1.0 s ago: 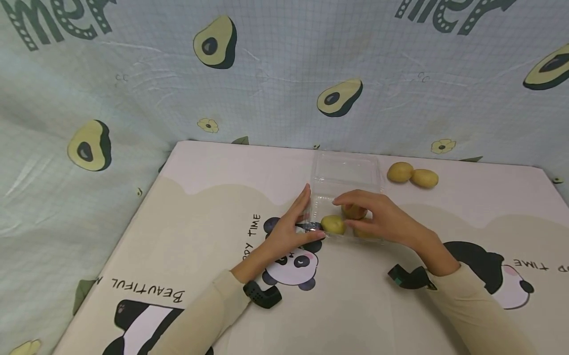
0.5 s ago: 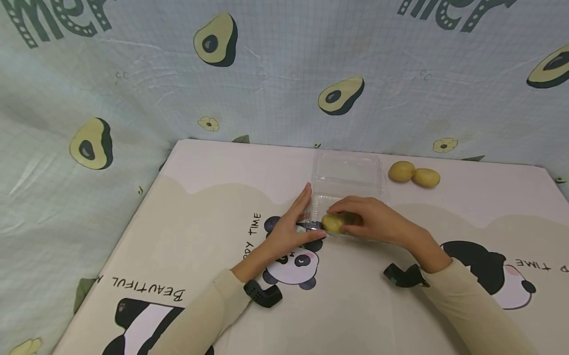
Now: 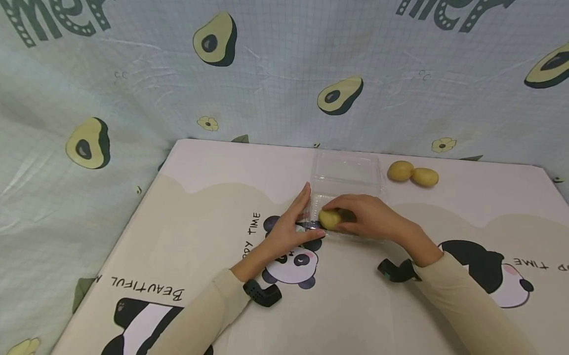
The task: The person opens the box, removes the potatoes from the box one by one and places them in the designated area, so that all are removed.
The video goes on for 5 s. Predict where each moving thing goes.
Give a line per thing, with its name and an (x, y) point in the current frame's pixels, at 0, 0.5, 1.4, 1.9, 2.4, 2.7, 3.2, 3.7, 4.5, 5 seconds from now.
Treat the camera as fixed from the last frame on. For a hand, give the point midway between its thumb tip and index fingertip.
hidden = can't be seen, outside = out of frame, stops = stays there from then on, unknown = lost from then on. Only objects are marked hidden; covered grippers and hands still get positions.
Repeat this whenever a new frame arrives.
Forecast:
small yellow potato: (331, 219) (328, 219) (334, 206) (354, 191) (394, 176) (422, 172) (447, 173) (457, 176) (452, 185) (452, 185)
right hand: (326, 220) (322, 219) (328, 210) (350, 195) (392, 180) (417, 175) (442, 172) (453, 173) (447, 182) (448, 181)

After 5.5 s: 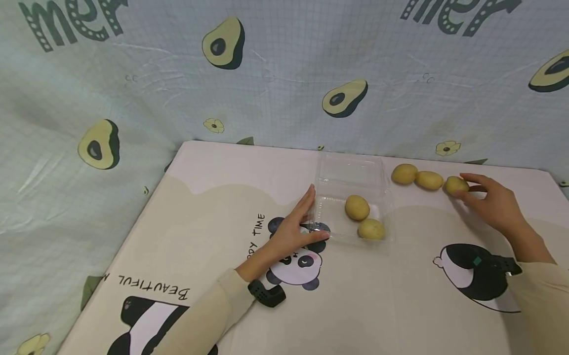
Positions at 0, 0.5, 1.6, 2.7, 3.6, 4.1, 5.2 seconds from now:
small yellow potato: (357, 207) (357, 207) (357, 207) (357, 207) (351, 210) (346, 213) (340, 217)
right hand: (453, 182) (460, 179) (420, 174) (362, 202) (346, 207) (340, 212) (334, 220)

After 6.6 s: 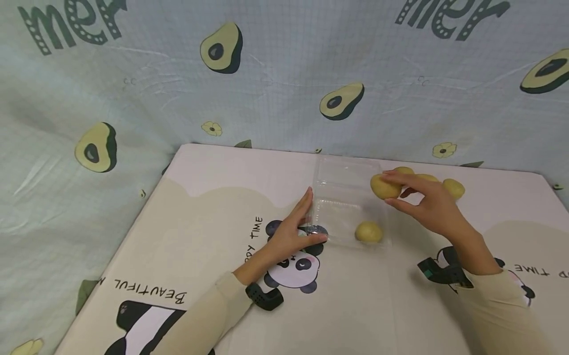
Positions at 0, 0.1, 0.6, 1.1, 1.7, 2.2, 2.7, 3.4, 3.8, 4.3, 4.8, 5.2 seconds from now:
small yellow potato: (386, 186) (394, 185) (408, 190) (404, 194) stops
small yellow potato: (369, 233) (369, 233) (369, 233) (369, 233) (369, 233) (369, 233) (369, 233) (369, 233) (369, 233) (369, 233) (365, 230) (356, 225)
right hand: (384, 193) (390, 191) (403, 195) (399, 198) (397, 199) (400, 197) (402, 194) (394, 194) (374, 208) (368, 222) (362, 225) (354, 222)

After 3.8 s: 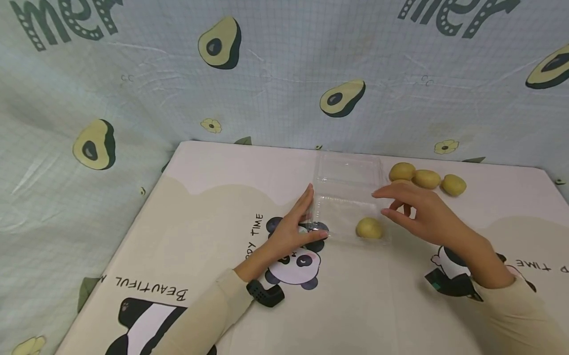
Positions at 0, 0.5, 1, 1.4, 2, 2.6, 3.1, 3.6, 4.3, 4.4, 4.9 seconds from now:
small yellow potato: (369, 229) (369, 229) (365, 228) (356, 224) (342, 217) (343, 216) (343, 216) (349, 207) (383, 190) (389, 189) (416, 186)
right hand: (375, 206) (368, 220) (362, 223) (354, 220) (338, 216) (334, 219) (334, 220) (343, 209) (378, 195) (383, 194) (411, 189)

